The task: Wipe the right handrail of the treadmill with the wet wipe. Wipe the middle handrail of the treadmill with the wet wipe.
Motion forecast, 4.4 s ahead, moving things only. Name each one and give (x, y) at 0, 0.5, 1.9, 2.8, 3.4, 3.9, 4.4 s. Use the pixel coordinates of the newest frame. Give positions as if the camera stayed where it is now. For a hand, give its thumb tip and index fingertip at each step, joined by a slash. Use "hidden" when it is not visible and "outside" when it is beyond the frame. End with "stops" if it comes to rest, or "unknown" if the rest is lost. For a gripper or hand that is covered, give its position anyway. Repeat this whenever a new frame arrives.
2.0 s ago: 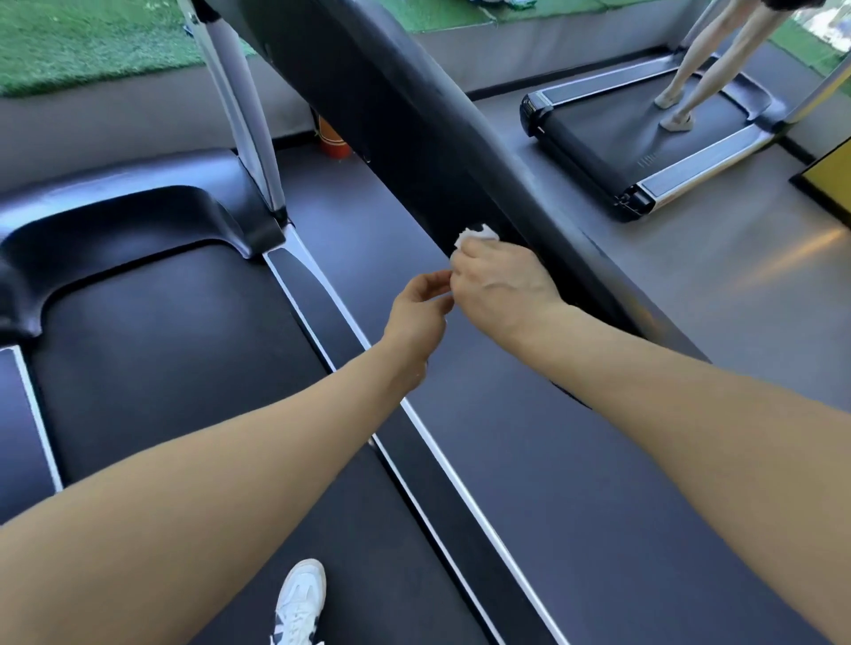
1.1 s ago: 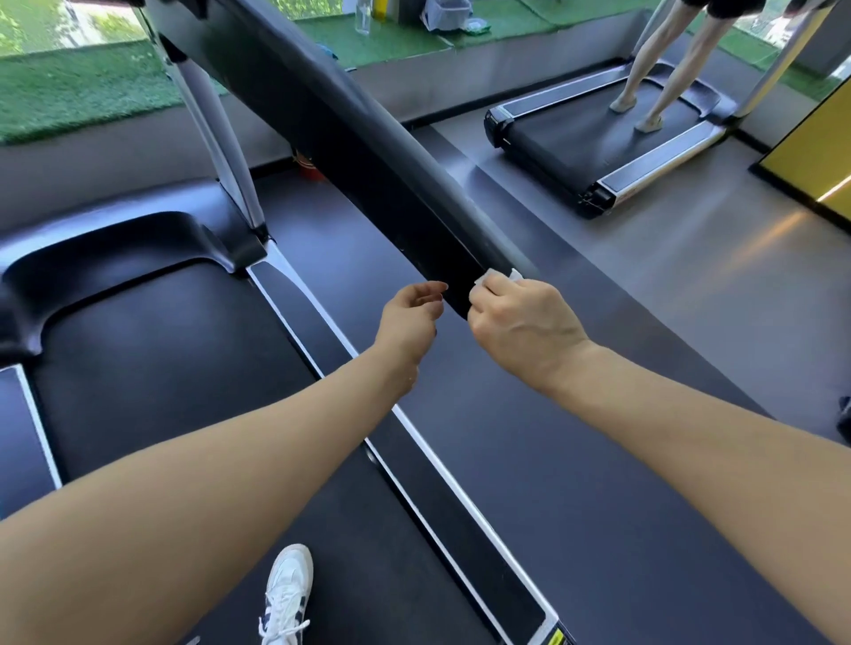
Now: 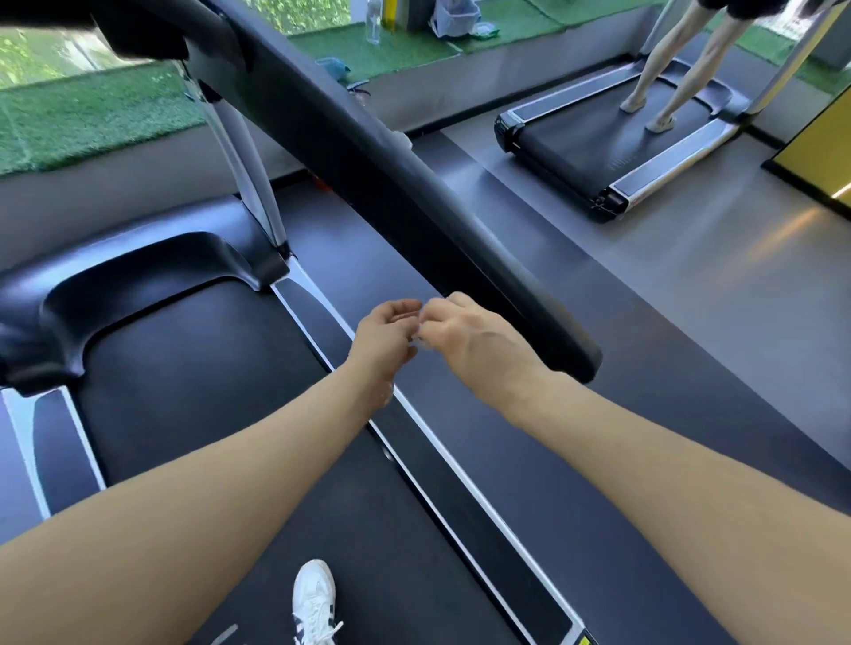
white wet wipe: (402, 216) (198, 11) outside outside outside outside outside
left hand: (420, 326)/(425, 308) (167, 18)/(192, 30) outside stops
right hand: (444, 326)/(420, 330) (218, 11)/(222, 20) outside outside outside outside (183, 2)/outside

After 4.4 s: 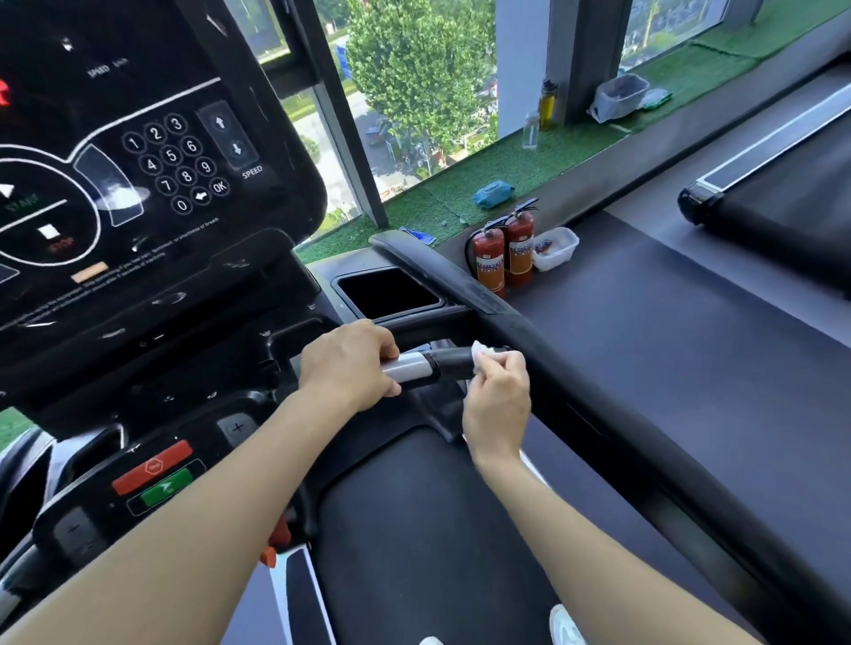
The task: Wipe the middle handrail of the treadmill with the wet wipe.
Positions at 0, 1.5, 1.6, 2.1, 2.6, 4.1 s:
white wet wipe: (483, 354) (452, 368) (457, 363) (449, 349) (396, 364) (368, 358)
left hand: (402, 379)/(397, 352) (403, 381)/(398, 354) (403, 379)/(398, 355) (403, 379)/(398, 352) (327, 384)/(332, 357) (297, 393)/(290, 371)
right hand: (485, 368)/(477, 342) (449, 376)/(445, 374) (458, 373)/(453, 369) (455, 352)/(448, 343) (401, 361)/(396, 361) (386, 353)/(360, 353)

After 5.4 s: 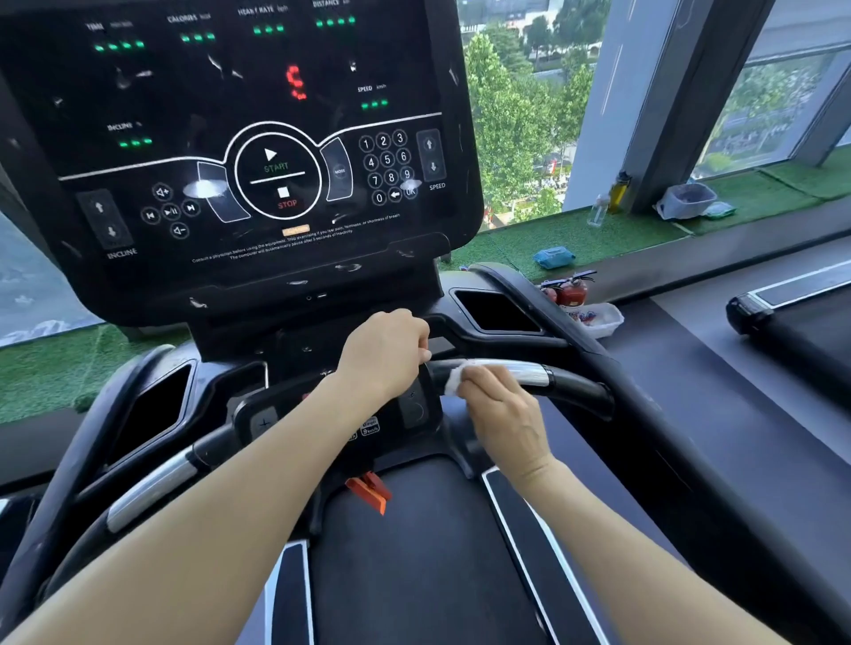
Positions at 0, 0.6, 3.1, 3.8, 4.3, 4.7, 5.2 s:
white wet wipe: (455, 380) (455, 388) (582, 413) (573, 376) (467, 366) (488, 359) (439, 366)
left hand: (429, 339)/(420, 345) (429, 339)/(421, 344) (498, 368)/(521, 362) (469, 358)/(477, 354) (451, 361)/(450, 352) (421, 346)/(419, 347) (412, 345)/(418, 344)
right hand: (480, 387)/(462, 388) (476, 392)/(459, 394) (579, 422)/(592, 413) (564, 368)/(562, 368) (479, 363)/(464, 356) (493, 352)/(484, 349) (444, 376)/(433, 366)

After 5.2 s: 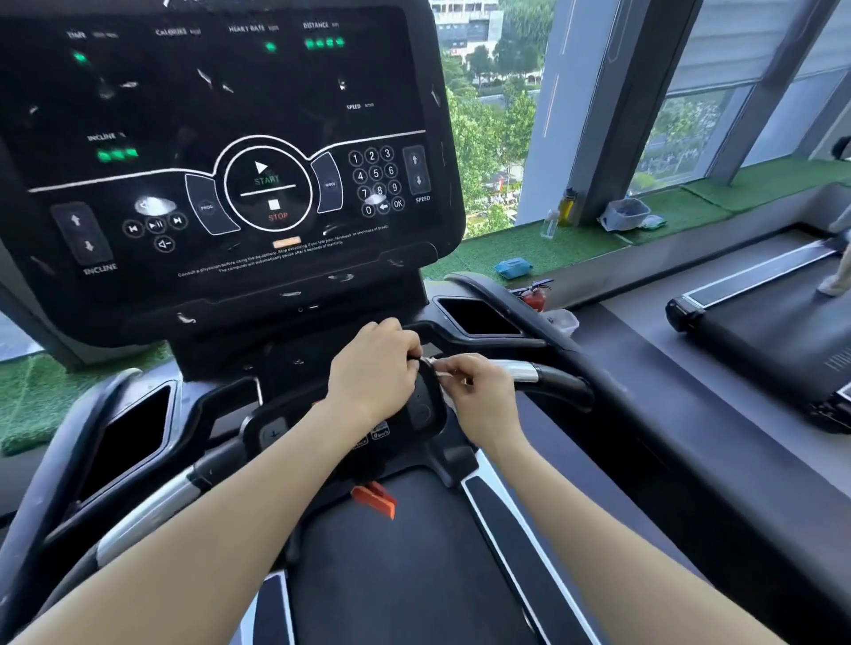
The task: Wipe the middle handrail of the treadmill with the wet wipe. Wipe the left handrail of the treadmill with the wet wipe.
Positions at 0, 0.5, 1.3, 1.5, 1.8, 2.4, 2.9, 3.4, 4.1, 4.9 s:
white wet wipe: (439, 368) (463, 418) (419, 372) (351, 383) (182, 423) (237, 452) (240, 469) (238, 435) (243, 439) (237, 446)
left hand: (416, 348)/(420, 348) (417, 345)/(420, 347) (401, 352)/(395, 334) (339, 373)/(350, 369) (179, 407)/(166, 425) (223, 447)/(230, 445) (227, 459)/(234, 457) (225, 430)/(228, 437) (226, 436)/(232, 436) (230, 438)/(228, 442)
right hand: (445, 378)/(434, 368) (462, 402)/(457, 393) (428, 372)/(428, 360) (357, 381)/(357, 370) (258, 377)/(241, 380) (260, 404)/(244, 403) (260, 409)/(244, 410) (256, 403)/(252, 409) (253, 406)/(256, 412) (257, 410)/(259, 417)

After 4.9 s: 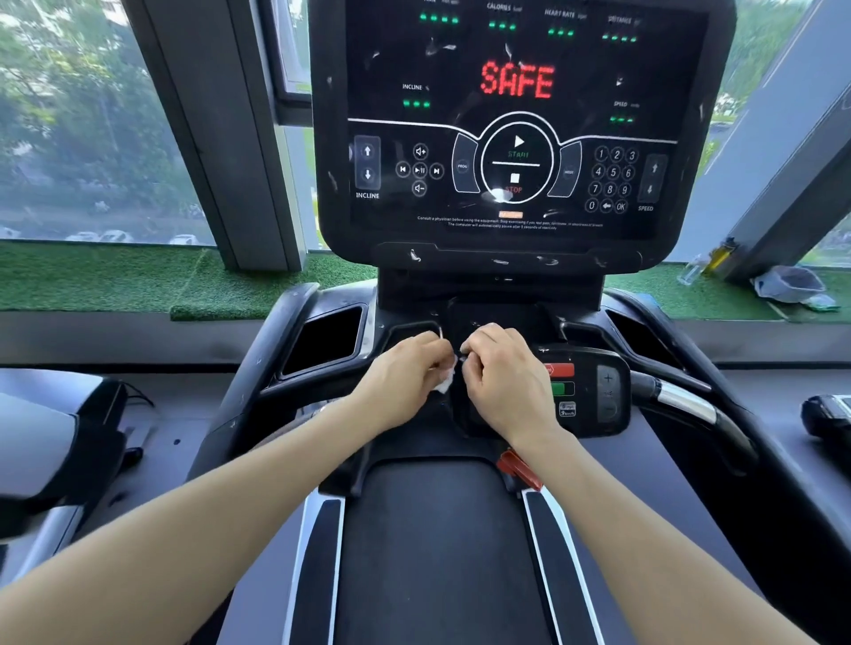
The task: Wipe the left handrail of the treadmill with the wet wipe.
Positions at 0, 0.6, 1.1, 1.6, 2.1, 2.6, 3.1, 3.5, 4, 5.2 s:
white wet wipe: (445, 376) (451, 373) (441, 389) (437, 388) (425, 395) (417, 396) (443, 386) (446, 381) (440, 385) (405, 392)
left hand: (439, 367)/(442, 370) (441, 383)/(446, 385) (434, 398)/(445, 407) (428, 398)/(434, 410) (420, 408)/(427, 416) (413, 404)/(421, 412) (435, 387)/(435, 387) (439, 368)/(431, 374) (423, 381)/(426, 386) (371, 413)/(395, 385)

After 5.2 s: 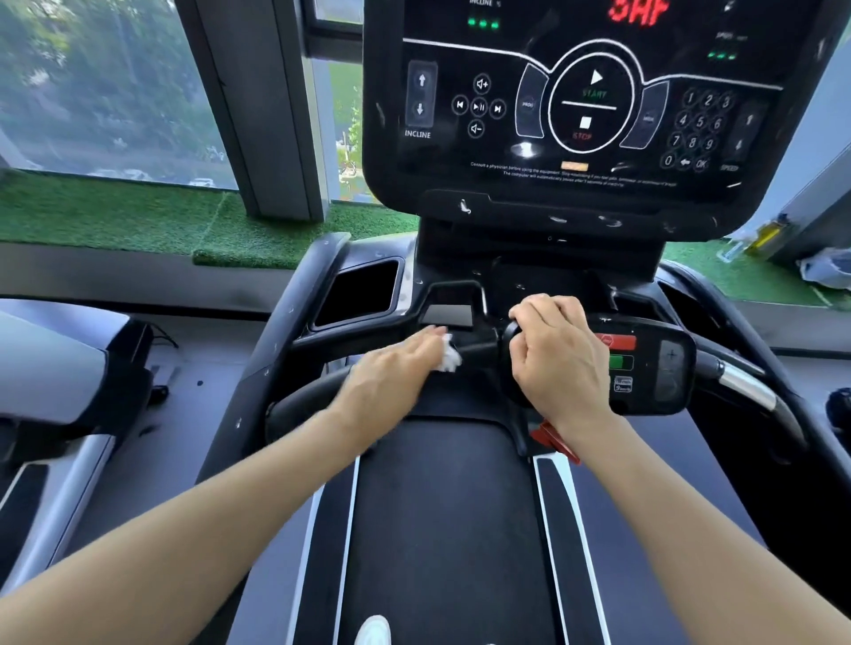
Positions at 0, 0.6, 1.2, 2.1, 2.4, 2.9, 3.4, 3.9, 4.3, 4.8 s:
white wet wipe: (448, 354) (481, 349) (458, 352) (472, 343) (425, 349) (382, 370) (394, 368) (417, 368) (410, 369) (397, 371)
left hand: (412, 372)/(437, 345) (448, 370)/(466, 343) (434, 372)/(455, 354) (444, 365)/(463, 336) (400, 365)/(411, 341) (343, 397)/(372, 357) (356, 384)/(384, 355) (408, 372)/(405, 345) (381, 378)/(397, 350) (381, 380)/(384, 347)

